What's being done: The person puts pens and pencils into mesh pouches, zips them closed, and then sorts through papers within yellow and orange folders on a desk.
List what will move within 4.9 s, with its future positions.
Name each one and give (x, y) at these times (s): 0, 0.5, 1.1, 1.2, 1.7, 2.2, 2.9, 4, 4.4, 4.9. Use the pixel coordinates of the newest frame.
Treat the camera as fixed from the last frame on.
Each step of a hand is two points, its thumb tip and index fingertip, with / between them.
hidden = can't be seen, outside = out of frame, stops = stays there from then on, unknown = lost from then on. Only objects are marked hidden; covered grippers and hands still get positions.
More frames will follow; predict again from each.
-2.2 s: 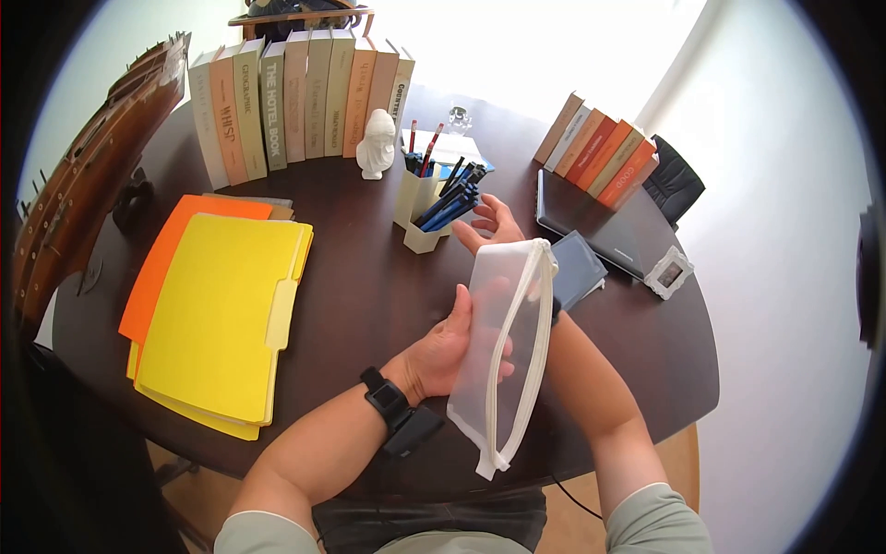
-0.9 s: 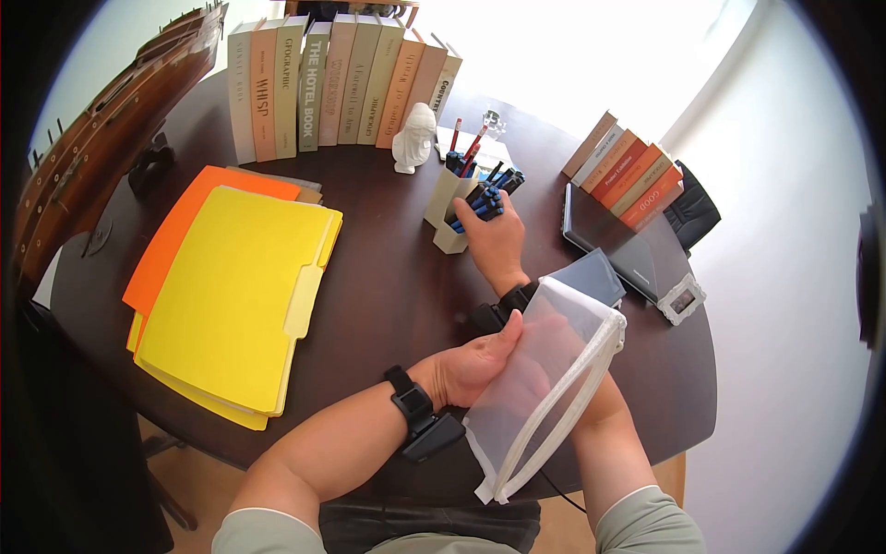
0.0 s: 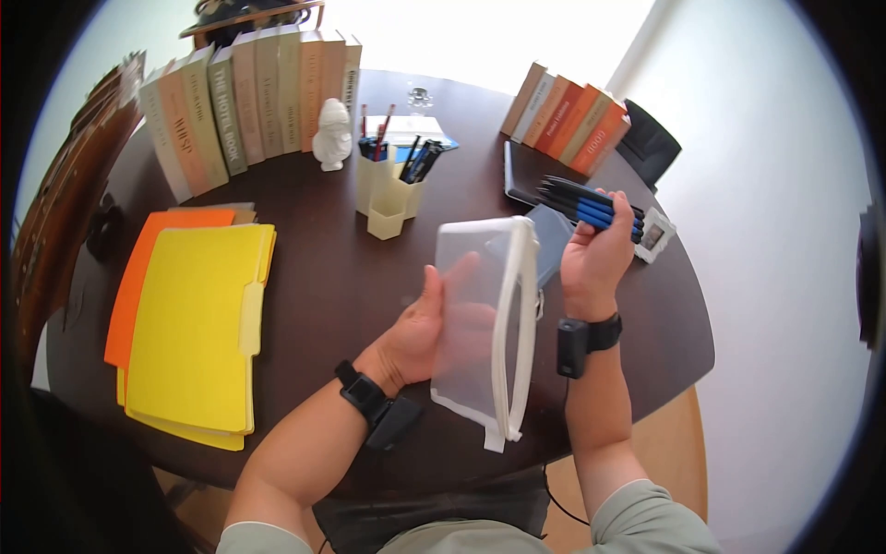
white mesh zipper pouch: (483, 327) (470, 299) (468, 309) (468, 311) (479, 313) (479, 316) (482, 314) (475, 313) stops
bunch of blue and black pens: (591, 208) (596, 272) (577, 297) (570, 302) (559, 306) (551, 309) (557, 309) (551, 305) (550, 298) (583, 298)
left hand: (428, 262)/(478, 257) (419, 260)/(457, 251) (422, 266)/(450, 262) (423, 267)/(451, 264) (441, 270)/(470, 268) (440, 271)/(470, 272) (447, 269)/(484, 272) (431, 270)/(459, 266) (425, 273)/(455, 274) (436, 274)/(465, 281)
right hand: (622, 196)/(613, 193) (620, 249)/(610, 253) (567, 272)/(558, 288) (560, 280)/(551, 294) (544, 289)/(538, 297) (538, 293)/(533, 297) (546, 283)/(536, 286) (537, 281)/(530, 297) (540, 287)/(530, 301) (594, 258)/(582, 267)

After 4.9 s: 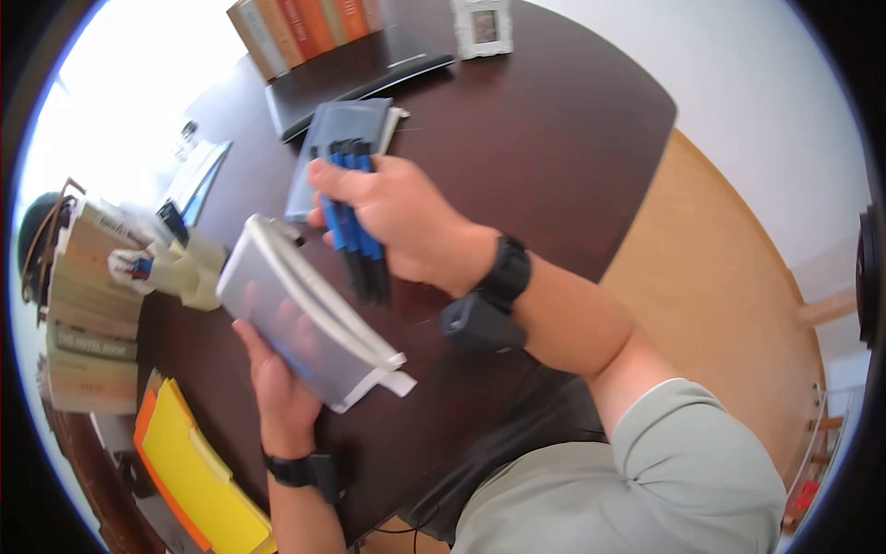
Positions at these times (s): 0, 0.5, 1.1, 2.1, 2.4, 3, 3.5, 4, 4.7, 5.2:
bunch of blue and black pens: (353, 219) (346, 226) (328, 268) (333, 254) (333, 254) (328, 262) (324, 283) (360, 214) (355, 231) (351, 229)
left hand: (238, 322)/(278, 288) (235, 322)/(258, 283) (232, 321)/(290, 278) (235, 323)/(262, 284) (235, 325)/(261, 285) (235, 323)/(262, 283) (239, 322)/(270, 282) (236, 326)/(261, 288) stops
right hand: (318, 161)/(318, 186) (290, 201)/(312, 216) (278, 256)/(296, 265) (278, 227)/(300, 240) (280, 217)/(299, 237) (269, 254)/(297, 262) (262, 272)/(288, 280) (333, 142)/(325, 165) (331, 162)/(315, 183) (329, 151)/(313, 178)

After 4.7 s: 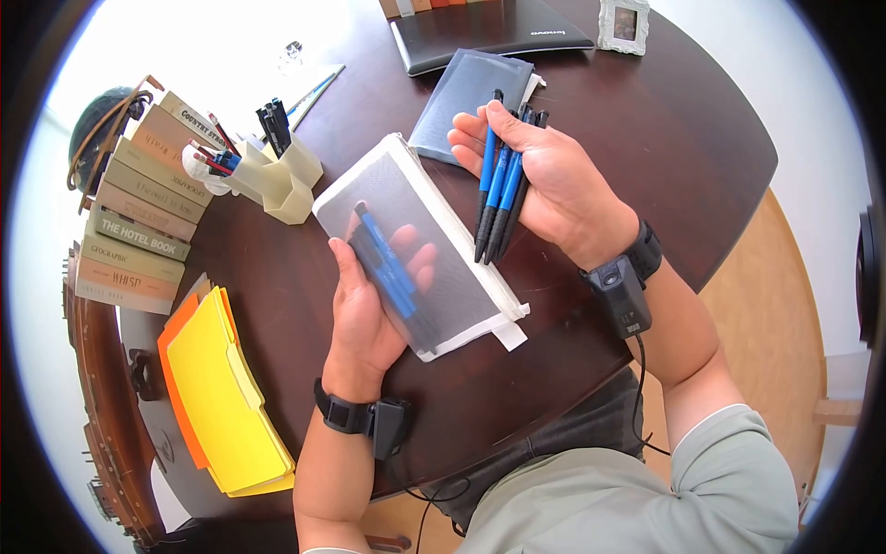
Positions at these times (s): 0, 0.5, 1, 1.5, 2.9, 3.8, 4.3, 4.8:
bunch of blue and black pens: (505, 177) (506, 173) (514, 169) (485, 224) (499, 192) (531, 165) (504, 188) (472, 231)
left hand: (329, 243)/(366, 212) (329, 245)/(364, 213) (326, 244)/(364, 212) (335, 238)/(393, 210) (334, 240)/(375, 209) (333, 241)/(374, 208) (339, 239)/(379, 203) (332, 234)/(393, 207)
right hand: (501, 100)/(472, 117) (504, 89)/(476, 110) (493, 99)/(473, 120) (422, 193)/(429, 218) (458, 124)/(445, 158) (516, 72)/(489, 94) (440, 155)/(441, 153) (402, 219)/(401, 209)

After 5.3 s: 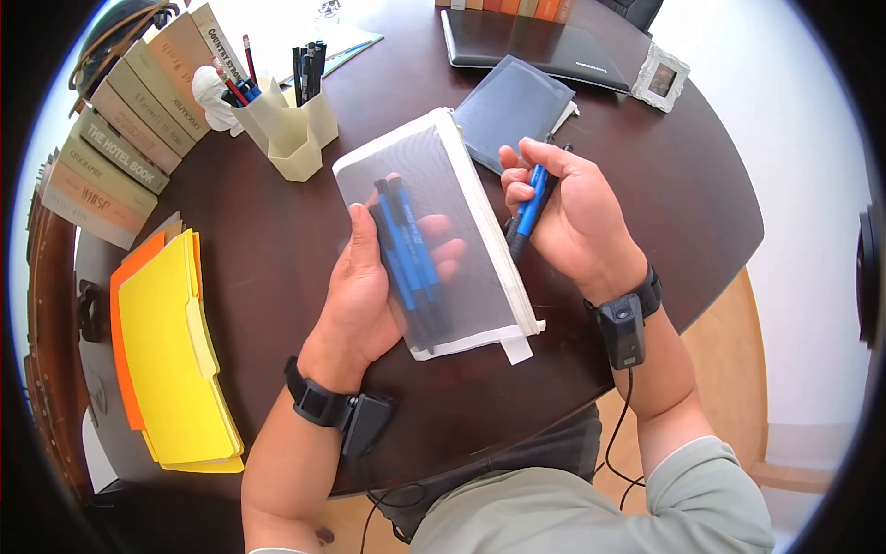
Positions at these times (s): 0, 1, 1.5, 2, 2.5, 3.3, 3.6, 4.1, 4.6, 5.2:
bunch of blue and black pens: (533, 201) (552, 186) (564, 188) (526, 195) (521, 222) (427, 266) stops
right hand: (533, 141)/(519, 147) (587, 111)/(543, 117) (567, 108)/(533, 130) (487, 166)/(483, 162) (486, 178)/(464, 195) (457, 229)/(439, 214) (504, 167)/(489, 143) (585, 124)/(568, 110) (518, 149)/(491, 143) (480, 162)/(454, 158)

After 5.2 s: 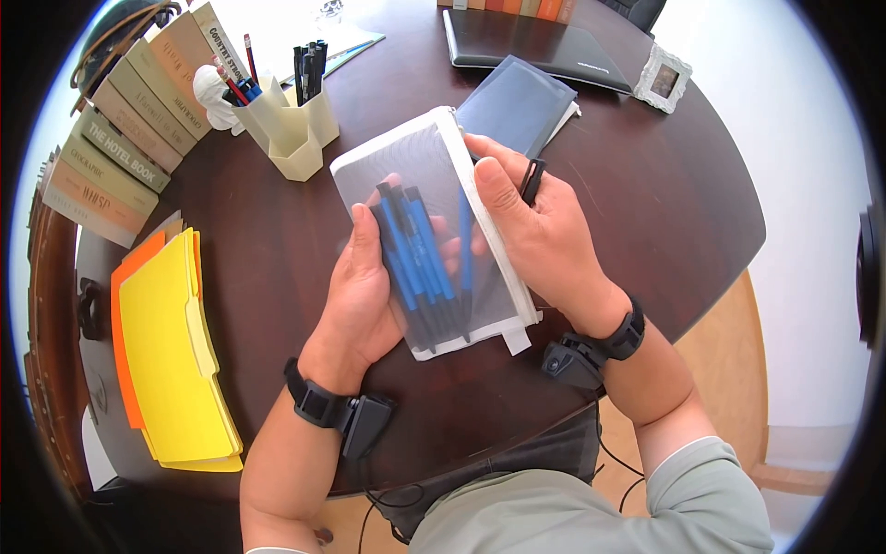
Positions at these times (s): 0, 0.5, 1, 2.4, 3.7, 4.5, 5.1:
left hand: (351, 206)/(400, 186) (354, 200)/(418, 179) (342, 204)/(398, 185) (361, 204)/(427, 200) (362, 204)/(421, 194) stops
right hand: (480, 162)/(455, 158) (461, 184)/(446, 174) (484, 168)/(461, 160) (426, 280)/(426, 236) (426, 259)/(432, 206) (433, 245)/(444, 216) (434, 231)/(440, 212)

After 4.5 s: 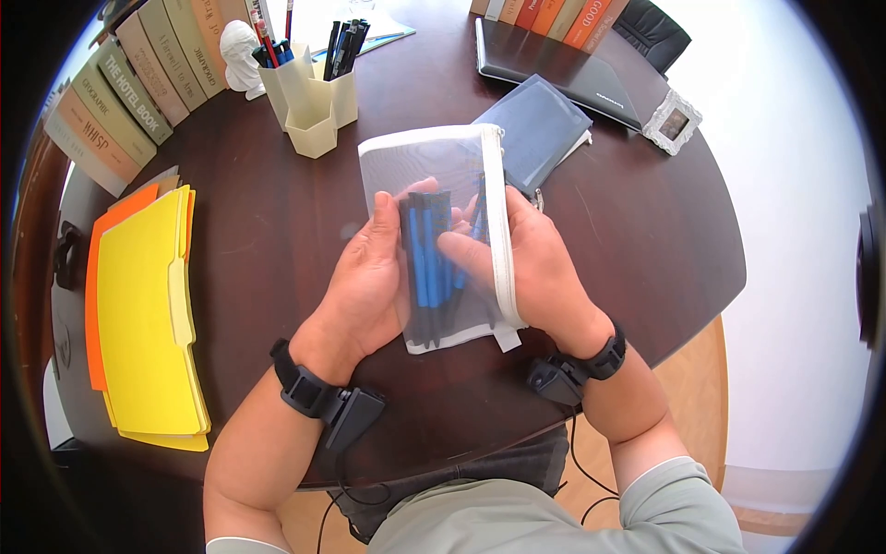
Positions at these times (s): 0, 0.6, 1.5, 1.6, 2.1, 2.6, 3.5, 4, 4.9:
white mesh zipper pouch: (440, 237) (438, 236) (439, 235) (439, 235) (446, 241) (443, 240) (456, 245) stops
bunch of blue and black pens: (438, 263) (447, 258) (453, 260) (455, 255) (453, 261) (457, 262) (456, 267) (476, 246) (473, 267)
left hand: (378, 187)/(438, 186) (377, 189)/(436, 188) (378, 186)/(437, 188) (377, 187)/(436, 188) (387, 189)/(444, 191) (383, 188)/(440, 187) (401, 193)/(456, 193) (402, 193)/(454, 192) (409, 199)/(455, 204)
right hand: (451, 241)/(460, 216) (454, 227)/(459, 211) (455, 235)/(464, 202) (463, 225)/(473, 195) (443, 253)/(452, 220) (455, 232)/(455, 222) (436, 261)/(443, 216) (462, 223)/(472, 192) (481, 226)/(493, 207)

